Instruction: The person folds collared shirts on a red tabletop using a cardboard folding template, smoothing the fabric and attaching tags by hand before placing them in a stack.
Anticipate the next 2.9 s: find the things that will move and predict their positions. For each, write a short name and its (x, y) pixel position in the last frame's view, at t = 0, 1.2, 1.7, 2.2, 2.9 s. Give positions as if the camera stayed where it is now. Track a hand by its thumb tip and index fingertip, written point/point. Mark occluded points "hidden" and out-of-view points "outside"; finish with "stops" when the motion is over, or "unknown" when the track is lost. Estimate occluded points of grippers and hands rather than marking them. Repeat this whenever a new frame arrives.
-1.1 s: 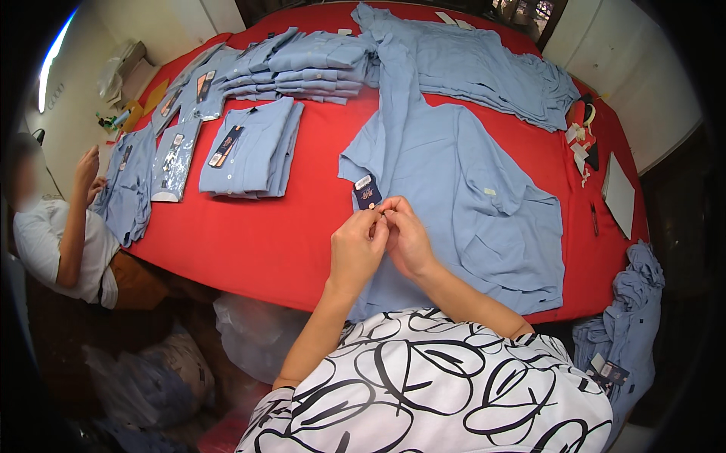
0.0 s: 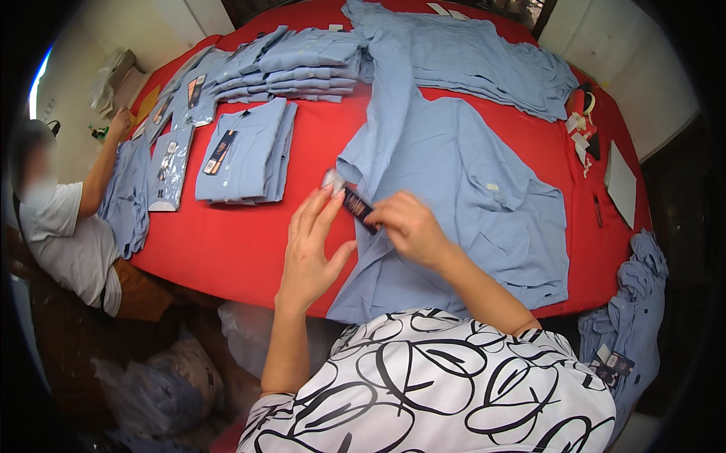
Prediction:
light blue polo shirt: (459, 204) (440, 236) (519, 408) outside outside
navy hang tag: (353, 203) (460, 341) (445, 337) outside outside
left hand: (352, 242)/(345, 198) (463, 333)/(461, 327) (436, 319)/(430, 310) outside unknown
right hand: (386, 224)/(372, 217) (427, 106)/(428, 93) unknown

